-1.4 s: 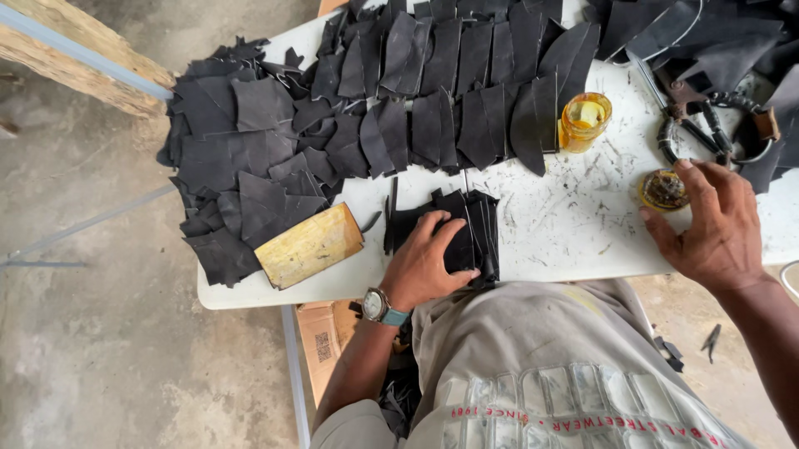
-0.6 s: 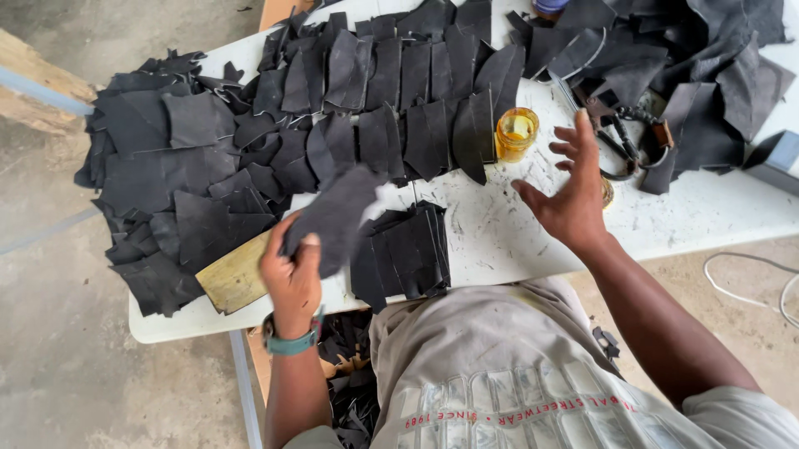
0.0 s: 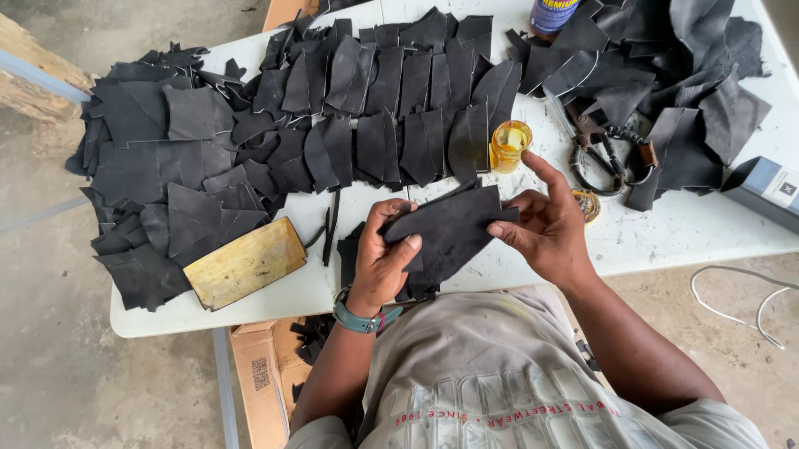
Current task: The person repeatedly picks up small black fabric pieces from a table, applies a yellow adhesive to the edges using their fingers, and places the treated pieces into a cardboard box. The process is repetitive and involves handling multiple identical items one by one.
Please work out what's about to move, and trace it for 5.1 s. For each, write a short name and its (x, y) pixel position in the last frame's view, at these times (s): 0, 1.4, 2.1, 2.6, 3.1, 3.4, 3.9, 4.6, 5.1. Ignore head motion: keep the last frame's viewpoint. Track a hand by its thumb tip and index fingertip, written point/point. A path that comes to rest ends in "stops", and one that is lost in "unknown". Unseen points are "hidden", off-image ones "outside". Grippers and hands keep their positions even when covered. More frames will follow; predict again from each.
bunch of black fabric pieces: (447, 232) (464, 243) (469, 229) (464, 237) (460, 233) (465, 237) (438, 227) (447, 221) (441, 218)
left hand: (419, 237)/(414, 208) (433, 233)/(425, 229) (440, 232)/(429, 204) (443, 236)/(430, 215) (443, 242)/(420, 218) (453, 248)/(442, 241) (424, 237)/(411, 247) (431, 232)/(419, 244) (426, 230)/(414, 246)
right hand: (494, 230)/(527, 160) (499, 222)/(517, 170) (503, 205)/(538, 161) (500, 210)/(527, 196) (508, 215)/(548, 155) (505, 215)/(529, 165) (519, 189)/(510, 147) (529, 251)/(510, 200) (523, 219)/(516, 164)

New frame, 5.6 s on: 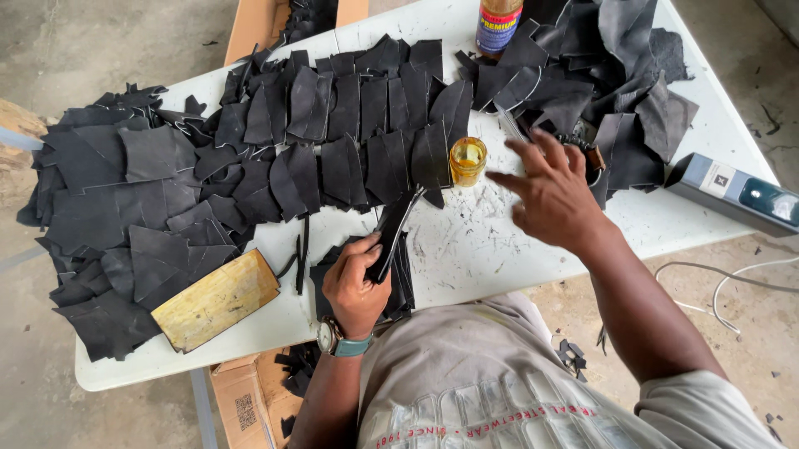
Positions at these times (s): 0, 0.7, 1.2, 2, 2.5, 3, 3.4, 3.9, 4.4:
right hand: (518, 205)/(492, 169) (454, 256)/(416, 219) (451, 259)/(414, 216) (469, 230)/(442, 181) (490, 174)/(485, 147) (491, 177)/(476, 158) (481, 191)/(472, 165) (506, 204)/(486, 173) (454, 282)/(427, 224)

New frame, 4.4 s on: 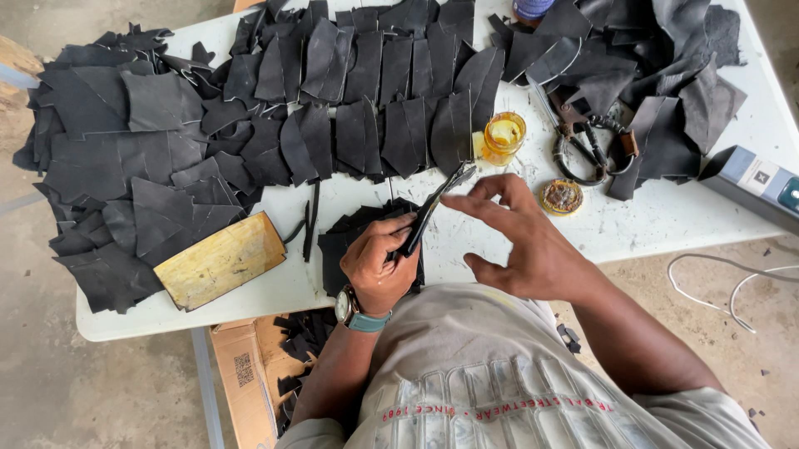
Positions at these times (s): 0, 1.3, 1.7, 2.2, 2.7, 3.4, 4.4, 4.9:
bunch of black fabric pieces: (428, 212) (447, 229) (443, 225) (436, 208) (434, 213) (434, 210) (442, 227) (431, 220)
left hand: (416, 224)/(399, 239) (419, 236)/(418, 223) (407, 238)/(406, 230) (396, 237)/(400, 229) (395, 237)/(403, 233) (393, 236)/(398, 235) (409, 243)/(394, 258) (400, 242)/(388, 267)
right hand: (472, 263)/(450, 200) (489, 293)/(456, 241) (458, 270)/(435, 222) (445, 292)/(420, 227) (453, 266)/(430, 233) (456, 286)/(434, 244) (470, 225)/(495, 156) (495, 239)/(485, 184)

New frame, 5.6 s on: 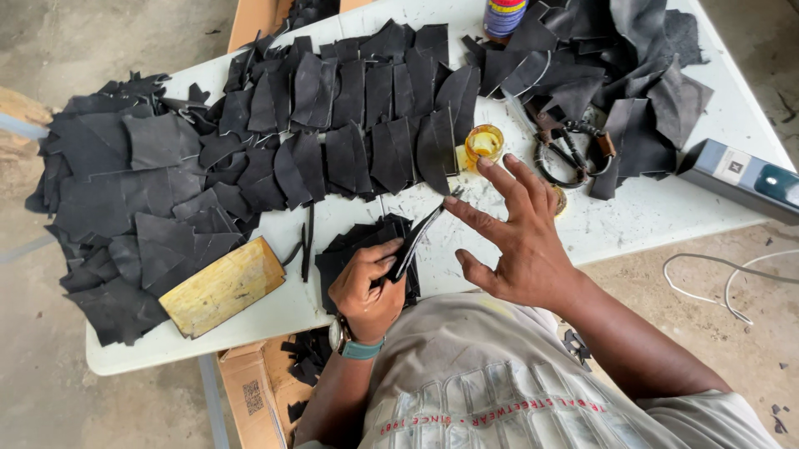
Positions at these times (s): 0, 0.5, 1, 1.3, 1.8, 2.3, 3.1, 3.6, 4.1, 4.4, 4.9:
bunch of black fabric pieces: (418, 237) (415, 223) (416, 245) (411, 229) (391, 238) (344, 218) (325, 236) (236, 284) (254, 284) (306, 272) (377, 245)
thick stack of black fabric pieces: (357, 257) (357, 257) (357, 257) (357, 257) (357, 257) (357, 257) (357, 257) (357, 257) (350, 267) (407, 238) (506, 211)
left hand: (402, 251)/(385, 263) (401, 252)/(385, 258) (392, 243)/(372, 257) (392, 246)/(374, 262) (368, 234)/(350, 241) (326, 235)/(309, 236) (301, 244)/(280, 245) (197, 296)/(163, 310) (221, 292)/(188, 295) (292, 256)/(279, 242) (394, 224)/(400, 202)
right hand: (463, 254)/(449, 206) (433, 322)/(408, 289) (487, 222)/(492, 163) (467, 239)/(465, 188) (470, 398)/(469, 348) (392, 341)/(349, 267) (461, 165)/(507, 94) (390, 249)/(399, 178) (383, 265)/(373, 185) (442, 241)/(435, 162) (536, 218)/(549, 144)

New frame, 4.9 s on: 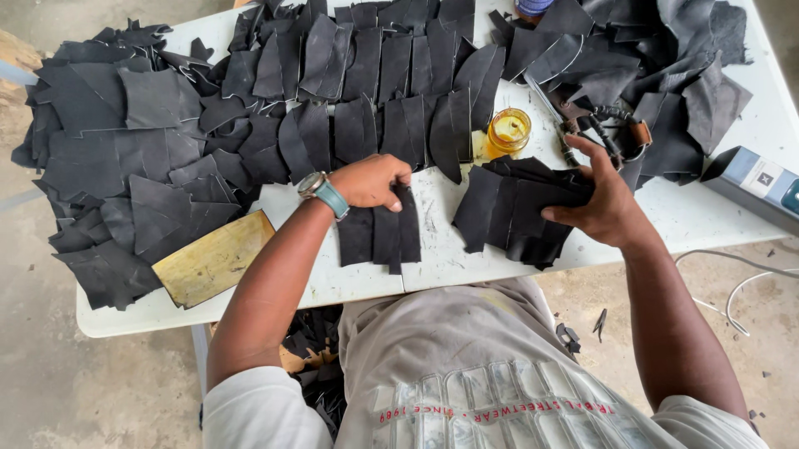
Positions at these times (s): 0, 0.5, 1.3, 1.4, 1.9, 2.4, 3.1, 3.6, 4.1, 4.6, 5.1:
bunch of black fabric pieces: (380, 232) (411, 224) (422, 223) (424, 221) (435, 191) stops
thick stack of black fabric pieces: (519, 210) (545, 215) (681, 94) (633, 109) (657, 107) (627, 123) stops
bunch of wide black fabric pieces: hidden hidden hidden hidden hidden hidden (532, 179) (495, 200) (483, 225) (479, 232) (473, 223)
black fabric piece: hidden hidden hidden hidden hidden hidden hidden (645, 73) (562, 147) (514, 195) (485, 176)
left hand: (398, 210)/(405, 187) (426, 205)/(431, 182) (423, 202)/(427, 167) (426, 202)/(427, 166) (595, 153)/(613, 112) (629, 108)/(649, 88) (550, 152)/(543, 123) (500, 178)/(507, 157) (482, 213)/(474, 198) (468, 213)/(453, 210) (455, 192)/(435, 200)
right hand: (545, 215)/(568, 138) (567, 220)/(581, 150) (676, 124)/(738, 42) (634, 121)/(698, 39) (642, 128)/(723, 57) (663, 125)/(726, 50) (644, 98)/(686, 37) (673, 55)/(763, 0) (571, 126)/(637, 60) (507, 192)/(507, 109) (487, 206)/(512, 114)

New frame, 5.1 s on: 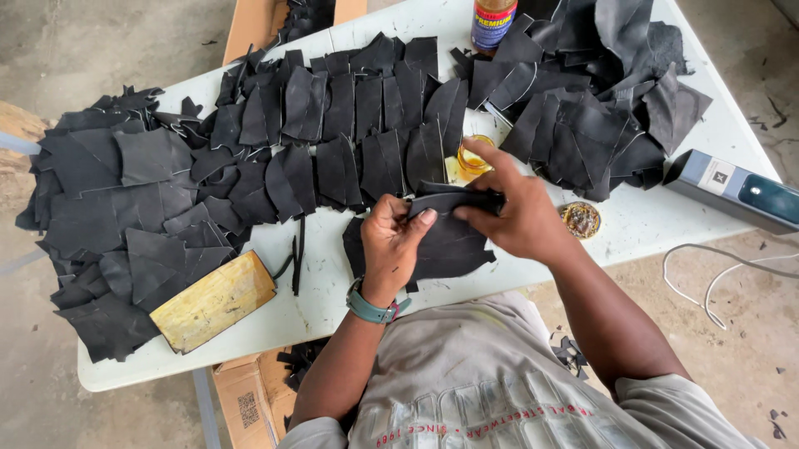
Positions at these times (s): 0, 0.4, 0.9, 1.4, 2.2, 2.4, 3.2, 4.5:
bunch of wide black fabric pieces: (449, 239) (443, 236) (446, 228) (448, 227) (407, 214) (413, 218) (422, 225) (401, 228)
left hand: (431, 212)/(414, 221) (412, 221)/(396, 231) (412, 224)/(399, 229) (423, 227)/(408, 217) (390, 236)/(371, 248) (390, 237)/(379, 251) (398, 241)/(389, 263) (384, 249)/(371, 249)
right hand: (460, 222)/(472, 139) (481, 226)/(499, 143) (480, 212)/(511, 141) (481, 207)/(499, 144) (507, 185)/(485, 155) (518, 205)/(500, 169) (477, 251)/(449, 202) (485, 197)/(475, 165)

